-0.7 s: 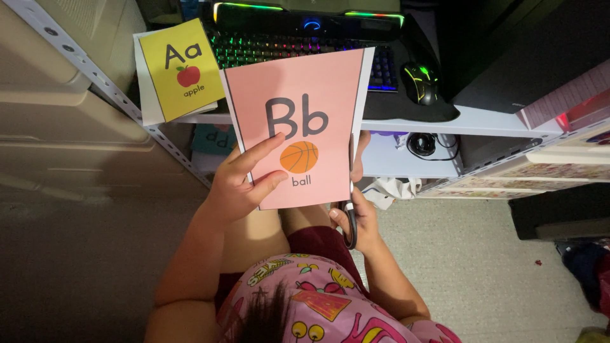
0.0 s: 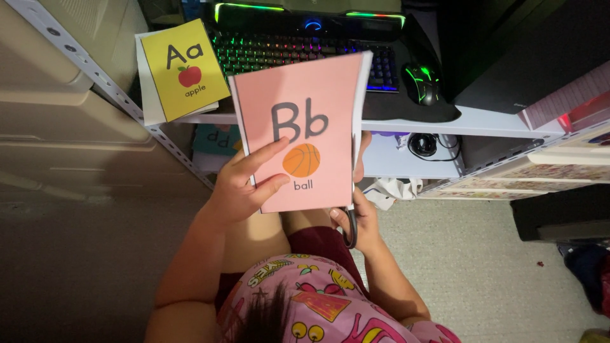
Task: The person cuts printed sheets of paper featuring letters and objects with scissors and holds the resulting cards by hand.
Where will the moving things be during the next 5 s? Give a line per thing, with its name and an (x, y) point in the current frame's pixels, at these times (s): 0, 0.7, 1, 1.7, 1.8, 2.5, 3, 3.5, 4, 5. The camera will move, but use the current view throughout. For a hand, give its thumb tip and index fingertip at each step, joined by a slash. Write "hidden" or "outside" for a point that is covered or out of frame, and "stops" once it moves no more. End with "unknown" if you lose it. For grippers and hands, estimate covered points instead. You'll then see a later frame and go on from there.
pink Bb ball flashcard: (299, 135) (304, 142) (309, 149) (309, 152) (307, 152) (309, 163) (308, 166) (308, 169) (311, 176) (309, 177)
black-handled scissors: (353, 195) (355, 195) (359, 192) (358, 192) (357, 191) (357, 191) (357, 190) (357, 189) (359, 186) (357, 180)
left hand: (291, 176)/(285, 144) (296, 180)/(292, 151) (300, 182)/(299, 154) (299, 184)/(297, 155) (300, 186)/(296, 153) (301, 186)/(299, 155) (297, 189)/(296, 159) (298, 191)/(298, 163) (299, 195)/(300, 169) (296, 198)/(297, 171)
right hand: (332, 208)/(334, 196) (333, 208)/(334, 192) (337, 208)/(339, 184) (338, 209)/(339, 179) (335, 210)/(338, 182) (336, 205)/(340, 173) (333, 203)/(340, 172) (333, 199)/(340, 168) (331, 198)/(340, 165) (333, 190)/(342, 158)

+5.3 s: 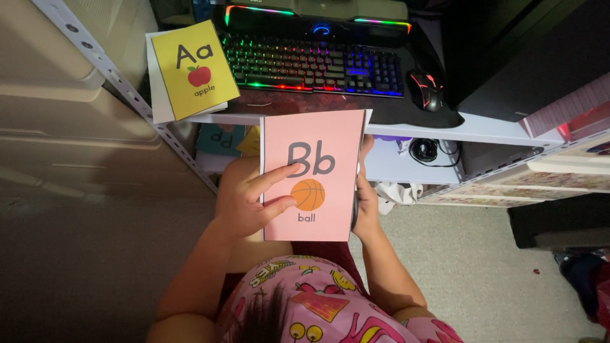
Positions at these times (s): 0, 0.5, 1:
pink Bb ball flashcard: (311, 175) (299, 174) (280, 140)
black-handled scissors: (357, 177) (347, 169) (367, 166)
left hand: (300, 198)/(301, 171) (290, 198)/(288, 169) (285, 186)/(270, 147)

